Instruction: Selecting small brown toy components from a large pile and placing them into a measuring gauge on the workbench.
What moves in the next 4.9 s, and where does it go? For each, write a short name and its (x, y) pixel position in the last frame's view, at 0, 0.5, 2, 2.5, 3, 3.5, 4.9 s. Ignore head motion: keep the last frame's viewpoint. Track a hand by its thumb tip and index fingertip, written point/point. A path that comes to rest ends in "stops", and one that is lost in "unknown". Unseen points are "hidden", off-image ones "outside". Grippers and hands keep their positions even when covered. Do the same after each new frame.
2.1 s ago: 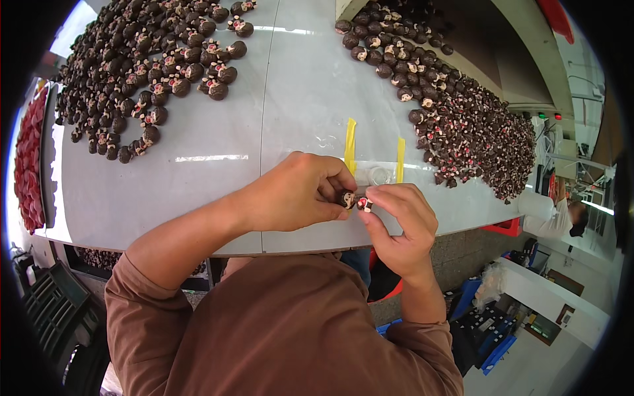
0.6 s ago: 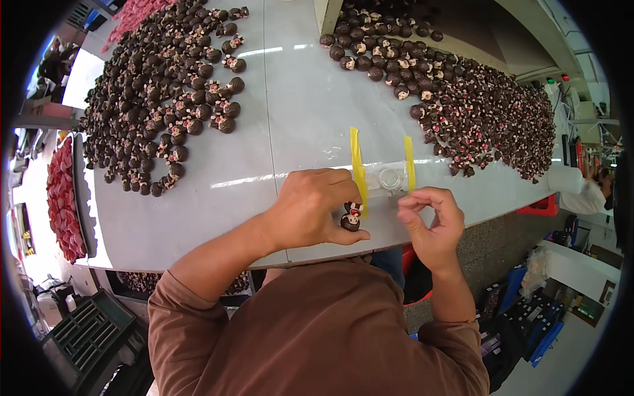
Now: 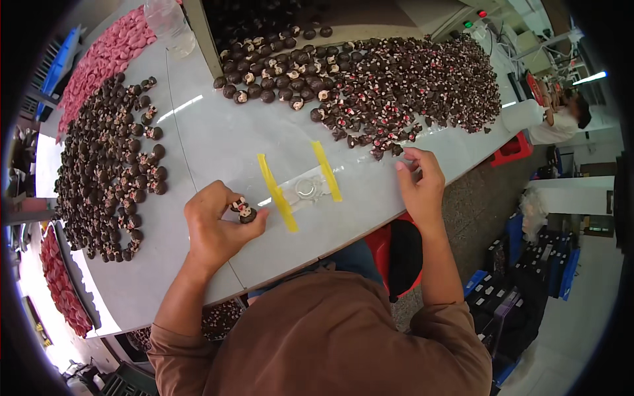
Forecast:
brown doll head: hidden hidden (265, 192) (274, 200) (276, 202) (293, 218) (277, 236)
small brown and pink doll body: hidden hidden (351, 183) (336, 187) (330, 190) (314, 218) (273, 224)
left hand: (258, 212)/(235, 208) (103, 173)/(85, 183) (271, 203)/(269, 180) (279, 212)/(280, 188) (281, 214)/(275, 188) (294, 232)/(293, 211) (288, 235)/(268, 219)
right hand: (404, 160)/(408, 150) (401, 147)/(409, 141) (356, 191)/(349, 175) (345, 189)/(330, 177) (341, 190)/(324, 178) (322, 220)/(311, 205) (382, 178)/(387, 169)

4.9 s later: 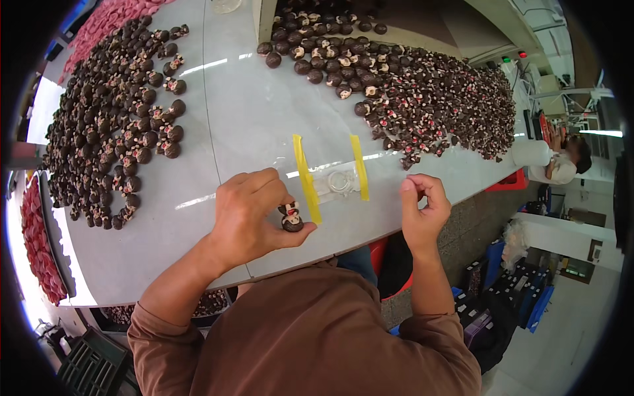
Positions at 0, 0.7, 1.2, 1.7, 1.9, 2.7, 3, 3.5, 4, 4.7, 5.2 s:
brown doll head: (363, 109) (363, 109) (363, 109) (356, 110) (353, 110) (284, 188) (284, 191) (291, 196) (302, 202) (306, 214) (307, 221)
small brown and pink doll body: hidden hidden (399, 163) (386, 166) (387, 167) (362, 185) (360, 184) (354, 187) (349, 205) (324, 214) (323, 216)
left hand: (302, 224)/(287, 204) (109, 113)/(84, 124) (102, 101)/(76, 102) (351, 121)/(348, 102) (343, 123)/(341, 100) (294, 200)/(294, 177) (291, 200)/(297, 181) (296, 207)/(300, 182) (307, 218)/(305, 193) (313, 227)/(309, 206) (317, 236)/(311, 207)
right hand: (402, 184)/(409, 176) (406, 163)/(417, 161) (388, 166)/(404, 161) (381, 173)/(389, 156) (382, 173)/(389, 158) (372, 188)/(363, 172) (369, 187)/(357, 172) (363, 187)/(350, 171) (356, 208)/(348, 191) (330, 218)/(324, 202) (324, 225)/(321, 202)

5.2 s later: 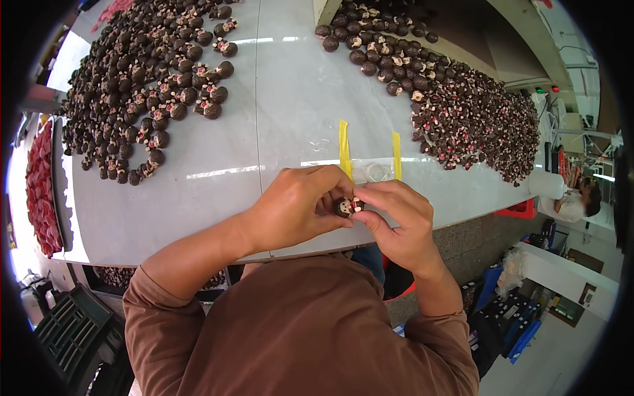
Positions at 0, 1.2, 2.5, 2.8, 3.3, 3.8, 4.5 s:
brown doll head: hidden hidden hidden hidden (337, 120) (322, 166) (333, 179)
small brown and pink doll body: hidden (438, 165) (421, 181) (426, 184) (424, 178) (412, 184) (393, 181)
left hand: (347, 224)/(346, 194) (166, 72)/(130, 83) (194, 43)/(172, 24) (378, 99)/(384, 79) (335, 132)/(344, 109) (324, 184)/(330, 161) (331, 191)/(340, 170)
right hand: (356, 214)/(360, 191) (441, 165)/(446, 163) (415, 182)/(422, 172) (420, 188)/(425, 176) (418, 184)/(424, 169) (412, 190)/(415, 172) (399, 185)/(394, 168)

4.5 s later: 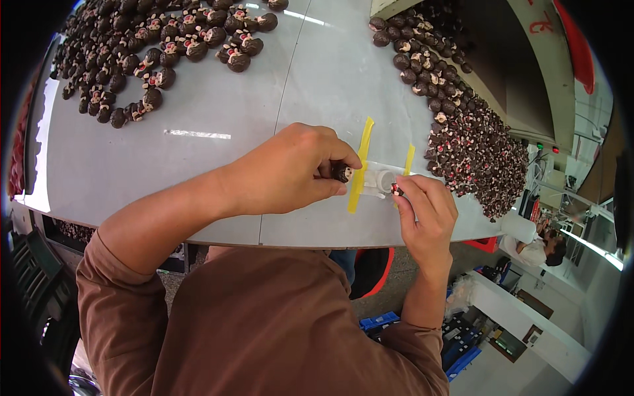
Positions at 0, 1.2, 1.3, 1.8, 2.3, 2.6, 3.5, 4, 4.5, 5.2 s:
brown doll head: (343, 173) (345, 197) (345, 197) (344, 201) (331, 205) (316, 189) hidden hidden hidden hidden
small brown and pink doll body: (396, 190) (362, 203) (362, 203) (358, 204) (335, 191) (318, 173) hidden hidden hidden hidden
brown doll head: hidden hidden hidden hidden hidden hidden hidden hidden (394, 84) (375, 122)
small brown and pink doll body: hidden hidden hidden hidden hidden hidden (434, 194) (434, 193) (430, 191) (398, 190)
left hand: (337, 186)/(352, 166) (337, 210)/(347, 190) (337, 210)/(346, 190) (339, 217)/(361, 181) (335, 216)/(338, 183) (323, 197)/(317, 167) outside (378, 72)/(386, 48) (389, 85)/(392, 70) (342, 174)/(345, 160)
right hand: (399, 195)/(402, 178) (362, 210)/(372, 193) (361, 209)/(371, 193) (355, 211)/(367, 192) (425, 207)/(429, 205) (449, 200)/(454, 195) (428, 194)/(440, 185) (427, 196)/(439, 187) (425, 195)/(436, 187) (398, 197)/(408, 180)

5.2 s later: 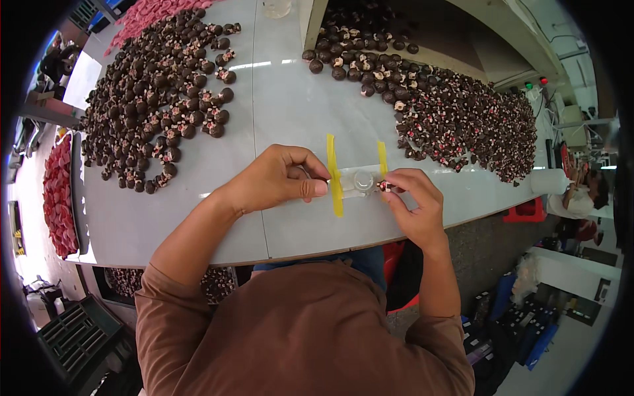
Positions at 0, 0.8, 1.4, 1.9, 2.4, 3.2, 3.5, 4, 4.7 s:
brown doll head: (343, 136) (329, 193) (333, 200) (337, 206) (336, 208) (315, 211) (297, 190) hidden hidden
small brown and pink doll body: (384, 186) (376, 187) (377, 197) (350, 208) (349, 211) (314, 199) (294, 179) hidden hidden
left hand: (322, 188)/(326, 176) (328, 207)/(331, 185) (336, 215)/(333, 195) (338, 224)/(337, 202) (338, 225)/(335, 202) (322, 212)/(306, 198) (311, 190)/(290, 181) (157, 69)/(134, 81) (358, 99)/(360, 84)
right hand: (389, 193)/(387, 174) (384, 190)/(375, 176) (381, 202)/(376, 186) (353, 214)/(353, 197) (352, 216)/(350, 200) (438, 185)/(442, 179) (418, 163)/(422, 149) (423, 183)/(428, 179) (402, 185)/(421, 177)

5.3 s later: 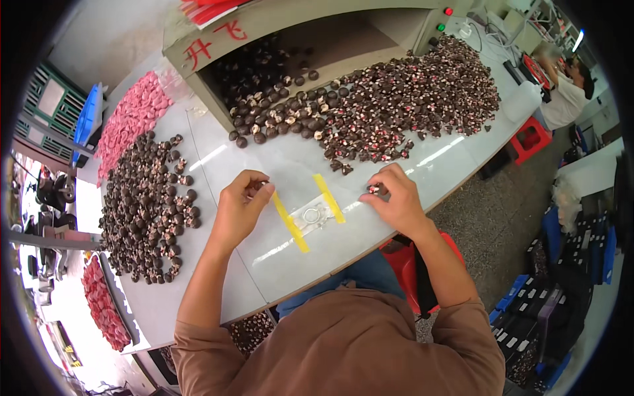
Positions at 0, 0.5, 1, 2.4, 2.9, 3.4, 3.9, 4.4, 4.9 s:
brown doll head: (260, 185) (268, 219) (278, 219) (297, 235) (298, 239) (298, 239) (299, 255) (293, 250) (258, 226)
small brown and pink doll body: (374, 189) (369, 180) (337, 207) (316, 228) (307, 236) (306, 238) (305, 245) (289, 241) (251, 218)
left hand: (270, 186)/(266, 181) (274, 219)/(275, 216) (282, 227)/(279, 210) (302, 250)/(294, 230) (304, 251)/(297, 232) (306, 252)/(294, 233) (312, 264)/(302, 241) (301, 246)/(280, 241) (268, 221)/(246, 221)
right hand: (364, 197)/(373, 184) (367, 190)/(361, 174) (346, 207)/(330, 197) (322, 232)/(314, 219) (314, 240)/(305, 228) (313, 242)/(306, 229) (314, 247)/(319, 223) (378, 197)/(378, 189) (348, 171)/(359, 160)

